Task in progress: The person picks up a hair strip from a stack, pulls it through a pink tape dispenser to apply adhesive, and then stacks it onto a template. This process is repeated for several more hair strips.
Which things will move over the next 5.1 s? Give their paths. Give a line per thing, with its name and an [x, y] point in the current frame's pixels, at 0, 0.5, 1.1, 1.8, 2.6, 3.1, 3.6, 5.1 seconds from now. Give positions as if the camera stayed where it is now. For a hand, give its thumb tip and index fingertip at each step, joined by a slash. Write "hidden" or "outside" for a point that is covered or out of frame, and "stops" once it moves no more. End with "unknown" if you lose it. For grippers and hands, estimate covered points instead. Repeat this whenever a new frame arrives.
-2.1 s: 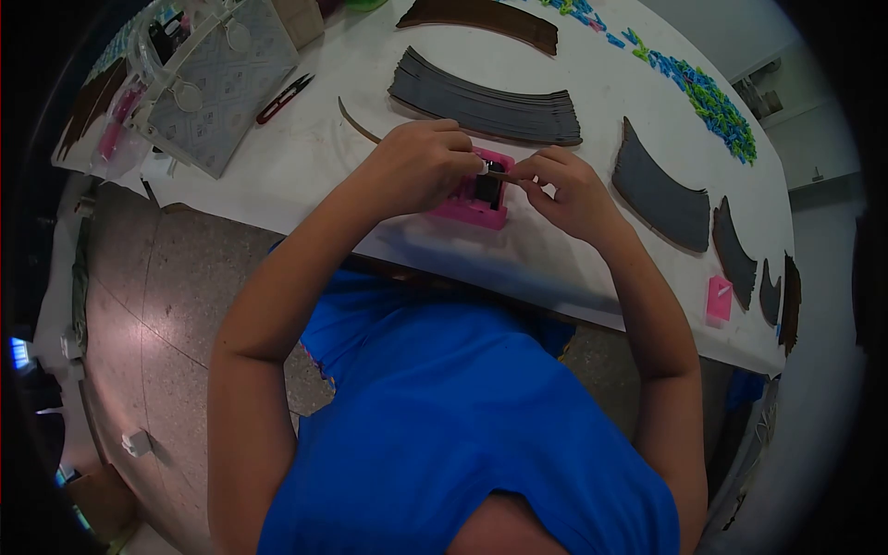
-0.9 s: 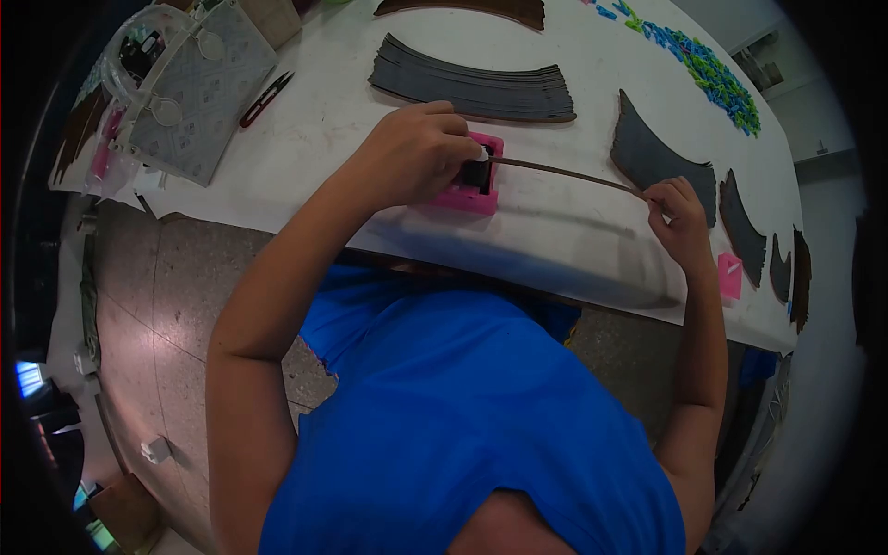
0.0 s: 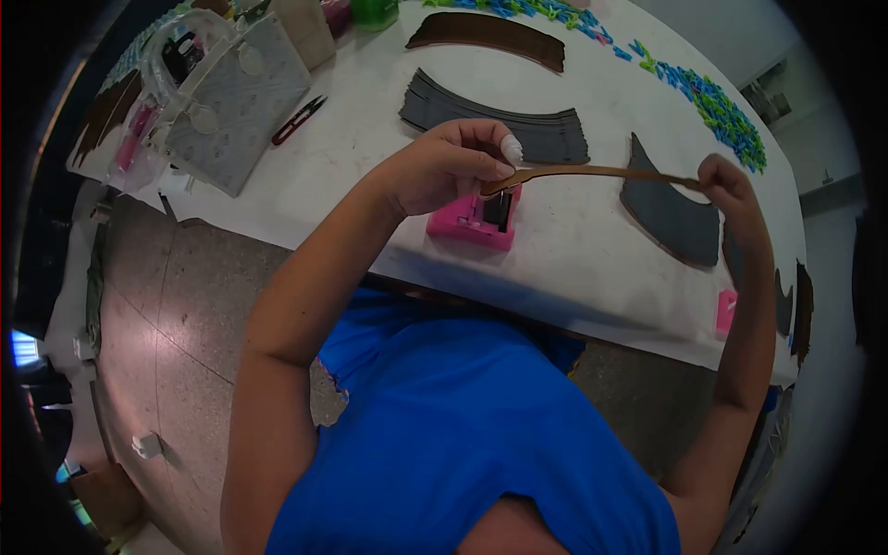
thin brown strip: [610, 171] [569, 115] [589, 206] [595, 213] [646, 168] [573, 212] [524, 135] [493, 39]
left hand: [504, 170]/[513, 157] [457, 134]/[464, 121] [483, 193]/[488, 178] [486, 194]/[496, 185] [536, 204]/[538, 191] [460, 198]/[468, 179] [355, 183]/[358, 168] [393, 46]/[384, 34]
right hand: [710, 190]/[708, 186] [689, 200]/[675, 198] [703, 224]/[699, 220] [676, 245]/[673, 239] [751, 174]/[747, 167] [689, 232]/[685, 229] [677, 238]/[670, 196] [595, 77]/[596, 76]

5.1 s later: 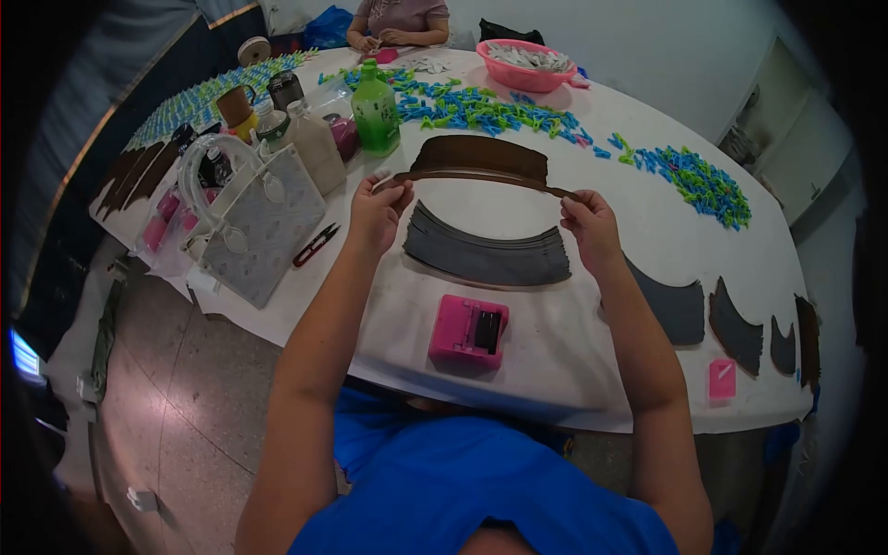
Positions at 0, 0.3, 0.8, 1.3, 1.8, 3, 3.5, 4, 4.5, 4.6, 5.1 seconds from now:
thin brown strip: hidden hidden hidden hidden hidden hidden [477, 282] [481, 283] [431, 282] [430, 273] [437, 246]
left hand: [395, 185]/[387, 171] [408, 189]/[400, 175] [413, 184]/[408, 174] [411, 183]/[396, 172] [407, 182]/[394, 171] [406, 182]/[396, 172] [397, 194]/[390, 188] [418, 249]/[416, 244] [478, 296]/[480, 294] [470, 300]/[474, 297] [468, 311]/[460, 314]
right hand: [569, 199]/[570, 196] [545, 193]/[548, 192] [542, 201]/[544, 197] [541, 200]/[548, 197] [538, 201]/[542, 197] [563, 217]/[567, 212] [552, 287]/[554, 281] [554, 283]/[557, 282] [522, 302]/[530, 297] [516, 311]/[522, 305] [491, 326]/[485, 314]

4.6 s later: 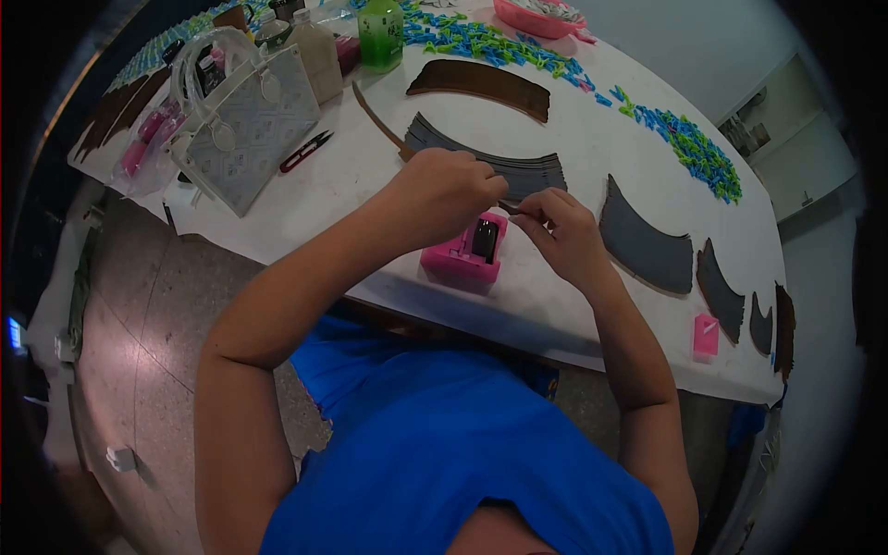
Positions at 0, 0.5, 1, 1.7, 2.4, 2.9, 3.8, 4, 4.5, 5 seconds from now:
thin brown strip: [433, 171] [443, 144] [433, 149] [420, 216] [485, 235] [548, 253] [609, 195] [606, 204] [537, 195] [559, 184]
left hand: [475, 199]/[479, 196] [473, 208]/[464, 211] [458, 208]/[461, 211] [456, 241]/[467, 233] [462, 238]/[477, 233] [461, 232]/[480, 230] [507, 237]/[519, 223] [512, 241]/[517, 228] [438, 199]/[448, 186] [412, 212]/[421, 196]
right hand: [521, 216]/[529, 211] [492, 233]/[487, 220] [490, 233]/[485, 219] [519, 248]/[504, 240] [580, 267]/[571, 261] [625, 284]/[622, 278] [713, 180]/[708, 161] [715, 188]/[709, 171] [638, 261]/[636, 258] [676, 278]/[668, 237]

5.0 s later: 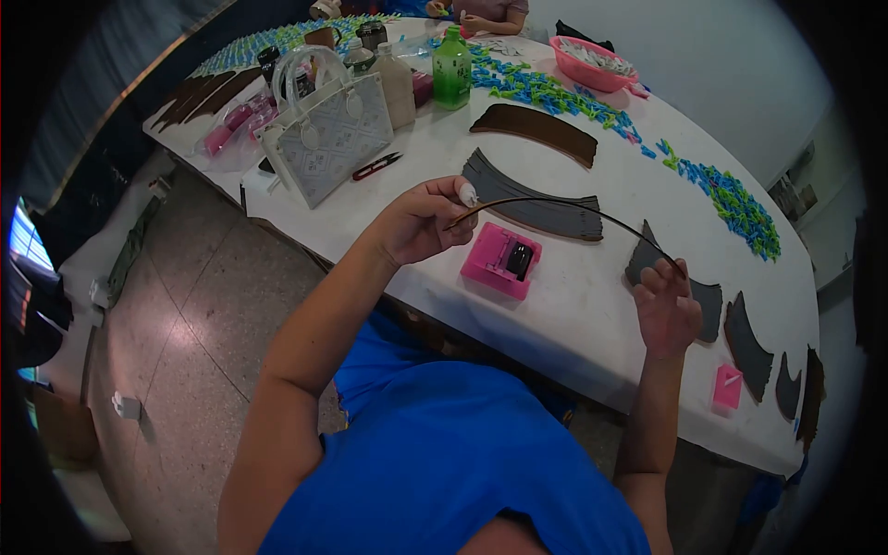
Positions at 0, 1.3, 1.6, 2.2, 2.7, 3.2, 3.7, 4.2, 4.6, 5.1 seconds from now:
thin brown strip: [577, 204] [533, 146] [533, 148] [533, 142] stops
left hand: [454, 211]/[463, 200] [473, 133]/[466, 123] [472, 141]/[466, 128] [472, 139]/[462, 127] [472, 135]/[453, 121] [470, 134]/[454, 122] [468, 135]/[454, 121] [469, 135]/[457, 122] [456, 137]/[445, 123] [428, 188]/[425, 173]
right hand: [687, 303]/[680, 262] [591, 168]/[595, 169] [587, 181]/[590, 180] [583, 181]/[588, 180] [582, 179]/[588, 179] [580, 178]/[586, 178] [585, 175]/[602, 175] [597, 196]/[601, 193] [581, 239]/[585, 233] [582, 240]/[586, 238]

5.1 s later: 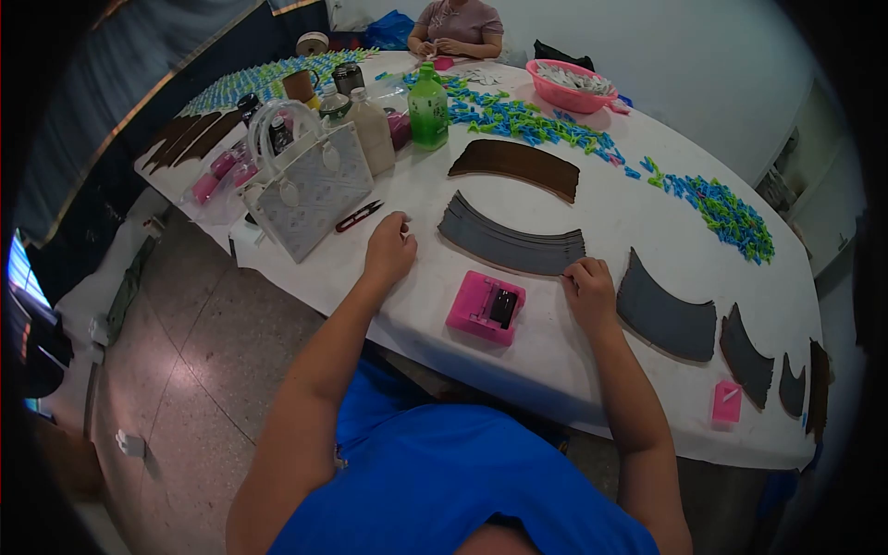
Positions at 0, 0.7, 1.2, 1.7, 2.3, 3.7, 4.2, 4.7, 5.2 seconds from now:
thin brown strip: [499, 268] [499, 268] [499, 266] [477, 246] [458, 218] [450, 279] [451, 284] [536, 311] [555, 318]
left hand: [409, 237]/[406, 222] [412, 234]/[407, 227] [414, 235]/[411, 230] [507, 249]/[505, 238] [483, 264]/[490, 266] [477, 302]/[489, 295] [478, 302]/[491, 296] stops
right hand: [566, 279]/[570, 276] [564, 279]/[567, 275] [567, 278]/[573, 276] [546, 261]/[556, 256] [519, 293]/[520, 284] [531, 312]/[519, 304] [538, 314]/[526, 306] [623, 345]/[616, 338] [634, 351]/[629, 343]

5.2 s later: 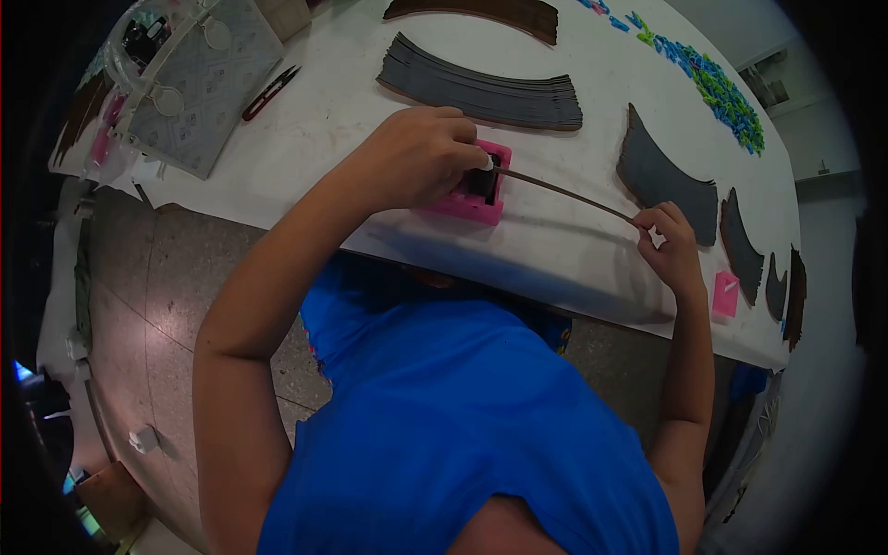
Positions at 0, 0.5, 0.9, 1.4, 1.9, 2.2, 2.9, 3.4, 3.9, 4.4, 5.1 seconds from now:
thin brown strip: [558, 190] [583, 180] [636, 135] [560, 113] [528, 34] [510, 17] [470, 17] stops
left hand: [455, 169]/[477, 163] [472, 168]/[489, 162] [510, 167]/[524, 150] [440, 105]/[449, 90] [373, 71]/[386, 51] [353, 36]/[355, 18] [384, 27]/[375, 15] [386, 28]/[375, 20] [385, 24]/[368, 16] stops
right hand: [647, 233]/[642, 222] [680, 220]/[675, 206] [760, 142]/[751, 118] [691, 168]/[687, 164] [646, 135]/[650, 108] [619, 89]/[621, 78] [548, 48]/[551, 48] [543, 56]/[550, 55] [543, 54]/[551, 52] [547, 54]/[550, 54] [549, 51]/[568, 49]

